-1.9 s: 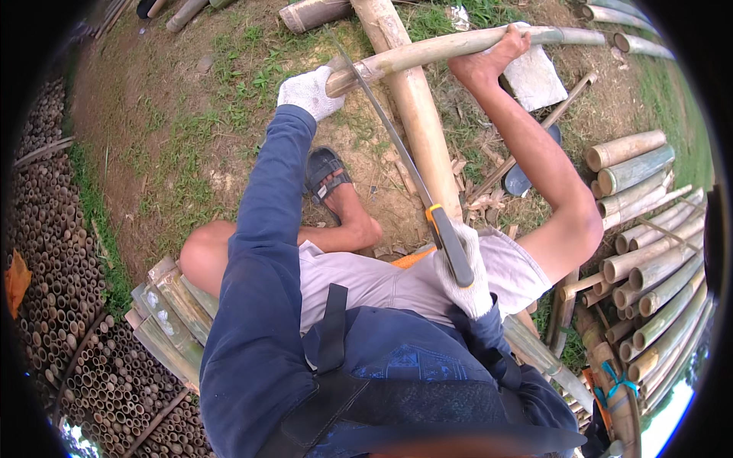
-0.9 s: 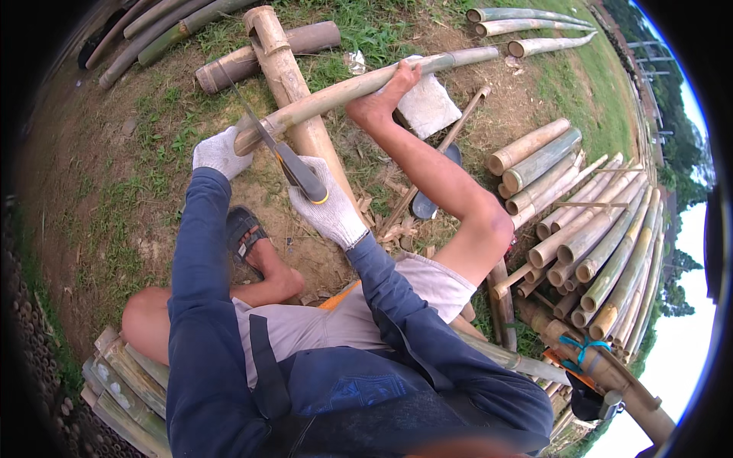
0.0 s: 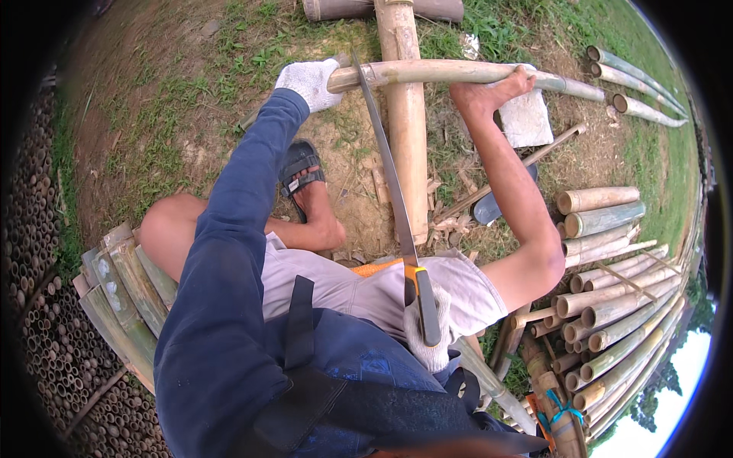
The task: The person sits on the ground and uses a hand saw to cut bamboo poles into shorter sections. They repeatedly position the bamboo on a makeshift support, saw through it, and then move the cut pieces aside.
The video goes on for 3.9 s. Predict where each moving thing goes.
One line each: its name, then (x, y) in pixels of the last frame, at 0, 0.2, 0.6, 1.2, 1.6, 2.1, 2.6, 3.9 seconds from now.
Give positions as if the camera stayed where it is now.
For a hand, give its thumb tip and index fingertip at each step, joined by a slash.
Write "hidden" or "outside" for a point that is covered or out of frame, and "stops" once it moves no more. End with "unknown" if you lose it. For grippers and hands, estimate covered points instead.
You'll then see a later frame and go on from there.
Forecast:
hand saw with yellow and black handle: (404, 235) (384, 150) (395, 237) (394, 214) (373, 114) (372, 111) (394, 201) (373, 145)
long bamboo pole: (464, 71) (474, 70) (488, 74) (490, 76) (473, 75) (466, 72) (465, 67) (478, 79)
right hand: (407, 296)/(423, 270) (390, 212)/(404, 183) (399, 292)/(416, 265) (402, 275)/(418, 244) (376, 182)/(392, 155) (380, 176)/(394, 149) (399, 260)/(414, 230) (378, 203)/(393, 172)

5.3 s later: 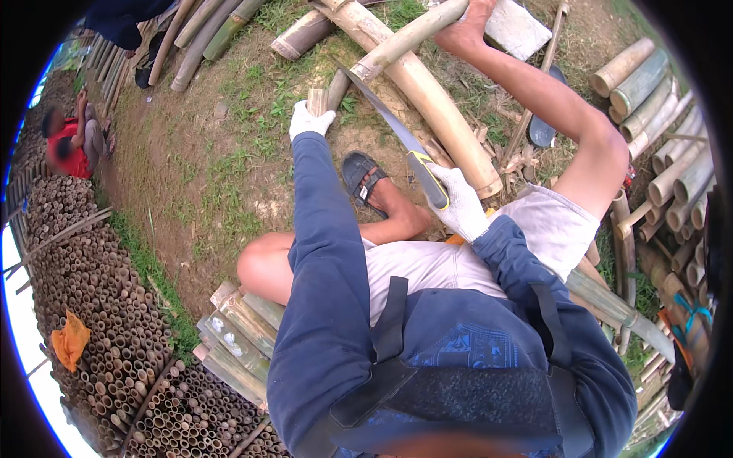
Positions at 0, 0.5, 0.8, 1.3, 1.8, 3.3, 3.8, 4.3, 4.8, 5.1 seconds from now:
long bamboo pole: (435, 19) (435, 19) (435, 19) (435, 19) (435, 19) (474, 10) outside hidden outside (451, 24)
short tan bamboo piece: (317, 102) (337, 113) (334, 105) (371, 67) (501, 101) hidden hidden hidden hidden hidden
grey-brown bamboo section: (337, 92) (337, 92) (332, 90) (372, 73) (495, 115) hidden hidden hidden hidden hidden
left hand: (333, 110)/(311, 99) (352, 132)/(316, 117) (352, 118)/(317, 112) (391, 84)/(378, 48) (405, 121)/(410, 44) (392, 80)/(374, 71) (325, 76)/(264, 42) (292, 66)/(222, 44) (365, 90)/(350, 73) (368, 108)/(354, 90)
right hand: (432, 195)/(429, 168) (439, 207)/(434, 190) (426, 201)/(425, 180) (401, 92)/(414, 64) (528, 76)/(498, 58) (597, 262)/(616, 264) (478, 28)/outside unknown

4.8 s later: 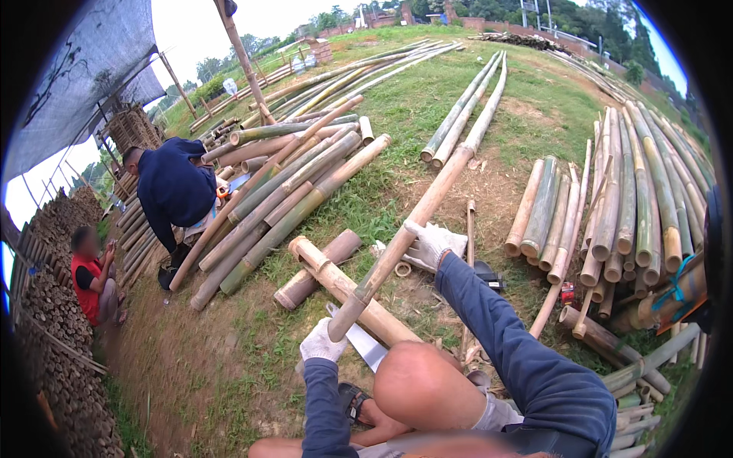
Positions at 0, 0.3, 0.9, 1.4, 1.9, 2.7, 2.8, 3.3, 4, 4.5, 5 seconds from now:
long bamboo pole: (407, 235) (396, 269) (386, 273) (377, 285) (381, 281) (373, 291) (373, 293) (371, 293) (368, 292) stops
thin bamboo measuring stick: (471, 258) (469, 269) (462, 274) (432, 259) (420, 250) (401, 257) (400, 257) (394, 261) stops
left hand: (344, 334)/(333, 323) (348, 349)/(337, 336) (338, 341)/(322, 323) (338, 340)/(324, 323) (339, 339)/(324, 322) (341, 338)/(326, 320) (341, 337)/(327, 320) (341, 334)/(328, 319) (324, 343)/(312, 326) stops
right hand: (409, 222)/(409, 223) (460, 294)/(476, 286) (455, 295)/(459, 294) (431, 255)/(434, 262) (415, 250)/(425, 254) (375, 270)/(402, 266) (376, 269)/(409, 265) (375, 278)/(383, 270) (361, 298)/(358, 294) (364, 296)/(357, 292) (365, 301)/(356, 298)

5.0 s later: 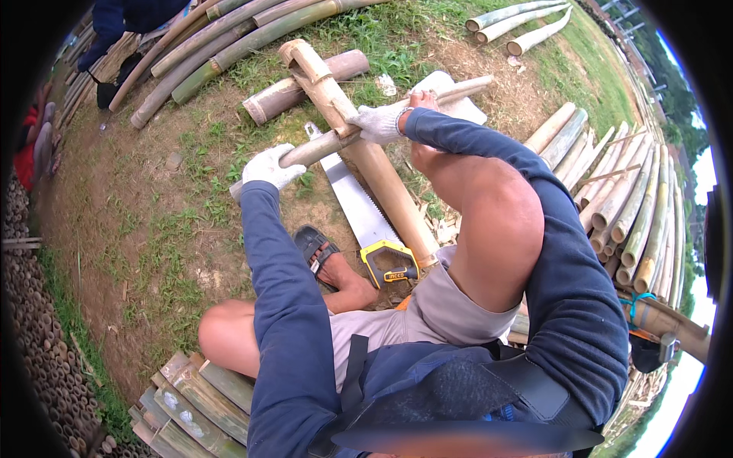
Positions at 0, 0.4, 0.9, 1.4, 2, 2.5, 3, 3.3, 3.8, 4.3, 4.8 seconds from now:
hand saw with yellow and black handle: (361, 215) (361, 215) (361, 218) (404, 229) (408, 150) (375, 160) (354, 136) (396, 188) (377, 167) (352, 131) (350, 131)
left hand: (302, 170)/(290, 148) (301, 170)/(286, 148) (301, 170)/(287, 147) (304, 169)/(289, 147) (307, 167)/(285, 148) (316, 168)/(297, 146) stops
right hand: (364, 134)/(351, 127) (427, 161)/(405, 147) (389, 292)/(384, 274) (451, 299)/(451, 279) (430, 222)/(425, 199) (386, 217)/(392, 196) (366, 189)/(375, 164) (414, 247)/(420, 219) (394, 224)/(399, 199) (368, 181)/(374, 160) (365, 185)/(373, 162)

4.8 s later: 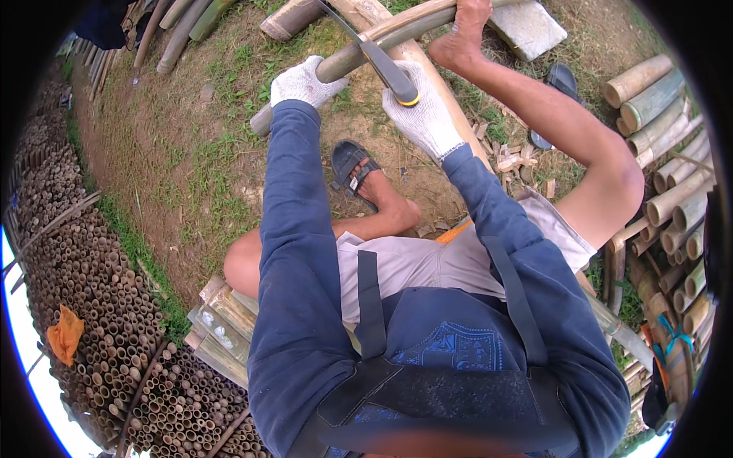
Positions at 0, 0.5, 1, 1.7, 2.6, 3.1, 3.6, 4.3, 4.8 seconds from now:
hand saw with yellow and black handle: (364, 44) (402, 84) (448, 158) (405, 93) (425, 116) (377, 53) (373, 47) (381, 61) (362, 35)
right hand: (393, 105)/(401, 77) (427, 145)/(429, 113) (473, 218)/(475, 185) (433, 156)/(436, 125) (449, 180)/(453, 149) (406, 120)/(409, 94) (397, 110)/(401, 83) (410, 126)/(414, 98) (386, 95)/(390, 69)

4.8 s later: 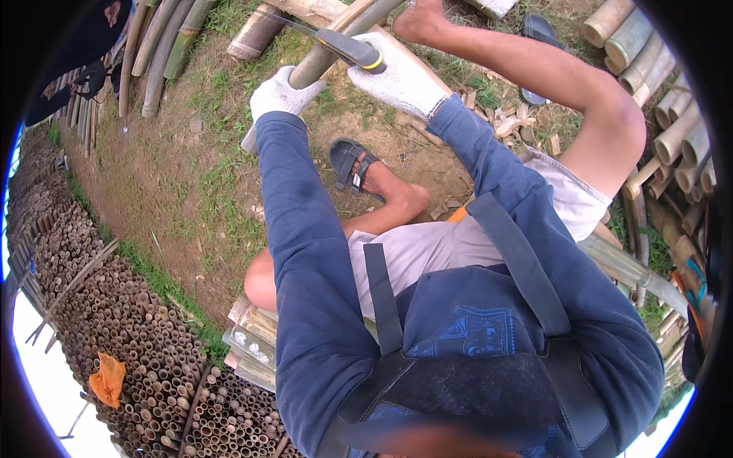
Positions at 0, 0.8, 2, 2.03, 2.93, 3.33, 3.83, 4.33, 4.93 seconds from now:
hand saw with yellow and black handle: (321, 35) (409, 105) (440, 142) (455, 161) (329, 43) (449, 154) (455, 149) (409, 103) (419, 116)
right hand: (361, 88)/(358, 61) (447, 160)/(443, 128) (435, 141)/(430, 115) (442, 147)/(437, 122) (372, 96)/(371, 72) (483, 207)/(482, 174) (489, 204)/(487, 170) (451, 165)/(448, 132) (461, 177)/(457, 144)

